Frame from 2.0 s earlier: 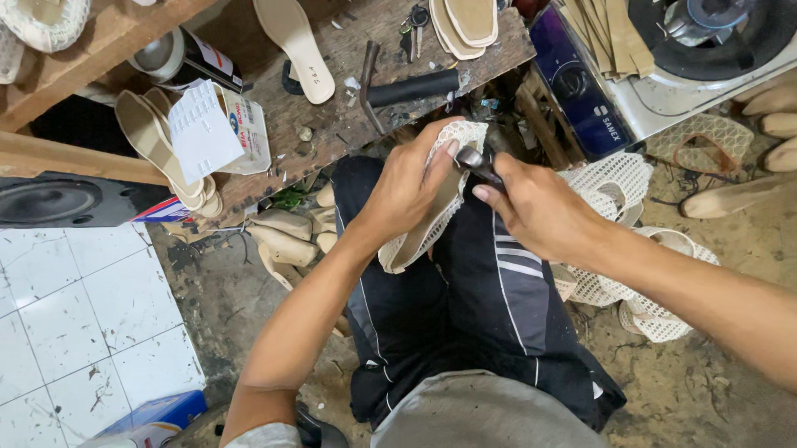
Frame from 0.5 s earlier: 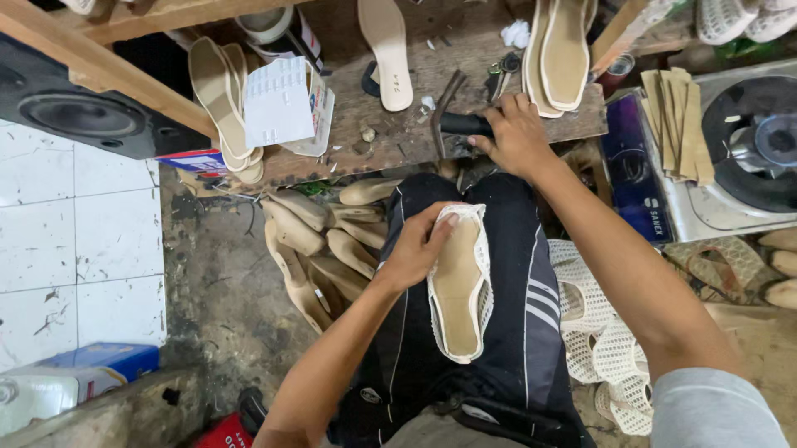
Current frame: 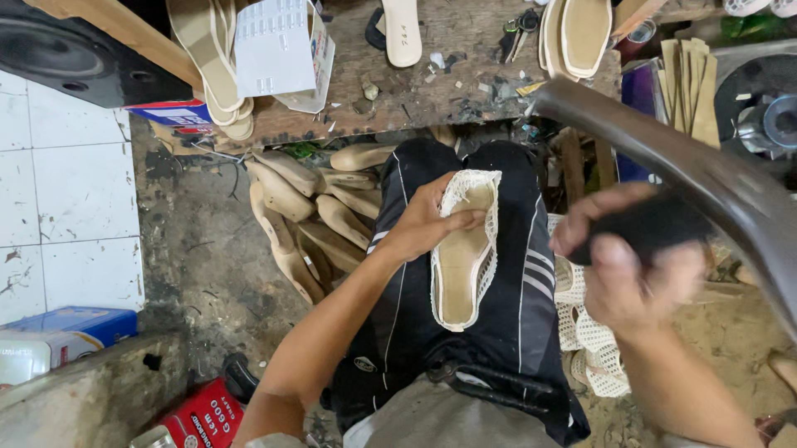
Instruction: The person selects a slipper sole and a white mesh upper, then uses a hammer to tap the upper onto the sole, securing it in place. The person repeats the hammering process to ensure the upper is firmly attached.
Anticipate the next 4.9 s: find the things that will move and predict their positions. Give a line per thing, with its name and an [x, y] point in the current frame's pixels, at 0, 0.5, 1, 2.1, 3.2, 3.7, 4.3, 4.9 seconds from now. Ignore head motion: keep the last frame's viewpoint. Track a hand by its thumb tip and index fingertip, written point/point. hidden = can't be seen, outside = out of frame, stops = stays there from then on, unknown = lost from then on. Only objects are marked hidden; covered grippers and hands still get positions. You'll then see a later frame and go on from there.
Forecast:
white mesh slipper with tan sole: [463, 251] [471, 257] [465, 259] [461, 268] [459, 282] [466, 288] [455, 180] [451, 200]
hammer with black handle: [660, 214] [578, 286] [543, 227] [497, 256] [474, 73] stops
dark metal pincers: [492, 383] [492, 383] [492, 383] [492, 383] [492, 383] [492, 383] [462, 369] [461, 300]
left hand: [480, 219]/[482, 186] [484, 217]/[486, 182] [478, 219]/[477, 181] [427, 171]/[486, 183] [479, 228]/[479, 206] [478, 257]/[482, 229] [409, 175]/[393, 140] [396, 250]/[401, 219]
right hand: [608, 239]/[604, 195] [525, 282]/[528, 267] [516, 242]/[518, 243] [487, 280]/[490, 254] [489, 234]/[498, 241] [500, 258]/[504, 264] [455, 383]/[466, 347] [439, 303]/[450, 290]

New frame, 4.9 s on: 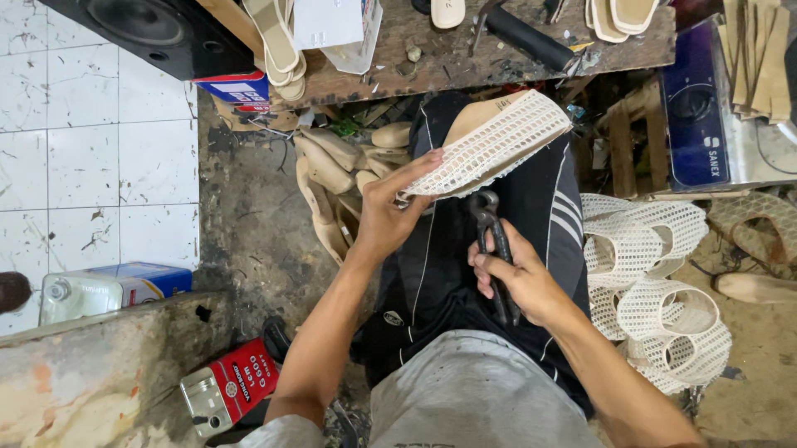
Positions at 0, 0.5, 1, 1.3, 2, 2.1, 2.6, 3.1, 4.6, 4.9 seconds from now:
white mesh slipper with tan sole: [488, 144] [497, 147] [497, 140] [496, 136] [492, 137] [490, 154] [525, 148] [530, 89] [523, 84] [518, 90]
dark metal pincers: [494, 253] [473, 221] [464, 209] [476, 196] [459, 221] [470, 271] [481, 293] [468, 285] [538, 125] [549, 112]
left hand: [432, 196]/[438, 160] [432, 196]/[445, 162] [445, 171]/[446, 139] [442, 181]/[444, 133] [436, 180]/[436, 133] [437, 193]/[440, 145] [499, 116]/[502, 65] [521, 76]/[504, 24] [519, 73]/[544, 35] [514, 78]/outside
right hand: [471, 257]/[483, 245] [462, 231]/[470, 229] [462, 230]/[470, 218] [468, 208]/[478, 202] [454, 232]/[465, 238] [493, 243]/[478, 233] [577, 231]/[505, 238] [469, 298]/[478, 286] [526, 154]/[549, 132] [559, 163]/[563, 135]

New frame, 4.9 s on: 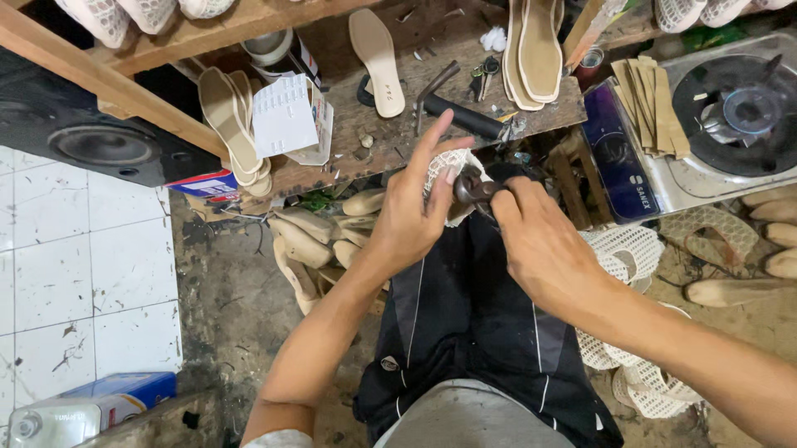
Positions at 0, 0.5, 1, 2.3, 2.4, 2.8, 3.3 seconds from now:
white mesh slipper with tan sole: [453, 182] [456, 200] [452, 195] [448, 199] [448, 197] [439, 202] [433, 208]
dark metal pincers: [483, 197] [491, 204] [475, 211] [461, 231] [457, 226] [440, 240] [432, 258]
left hand: [448, 172]/[445, 114] [440, 191]/[426, 116] [432, 185]/[428, 111] [430, 193]/[422, 136] [426, 195]/[420, 138] [415, 207]/[417, 159] [404, 225]/[411, 195]
right hand: [504, 231]/[501, 209] [500, 239]/[511, 213] [493, 244]/[488, 225] [449, 245]/[469, 226] [453, 245]/[469, 227] [433, 260]/[451, 248] [421, 278]/[433, 272]

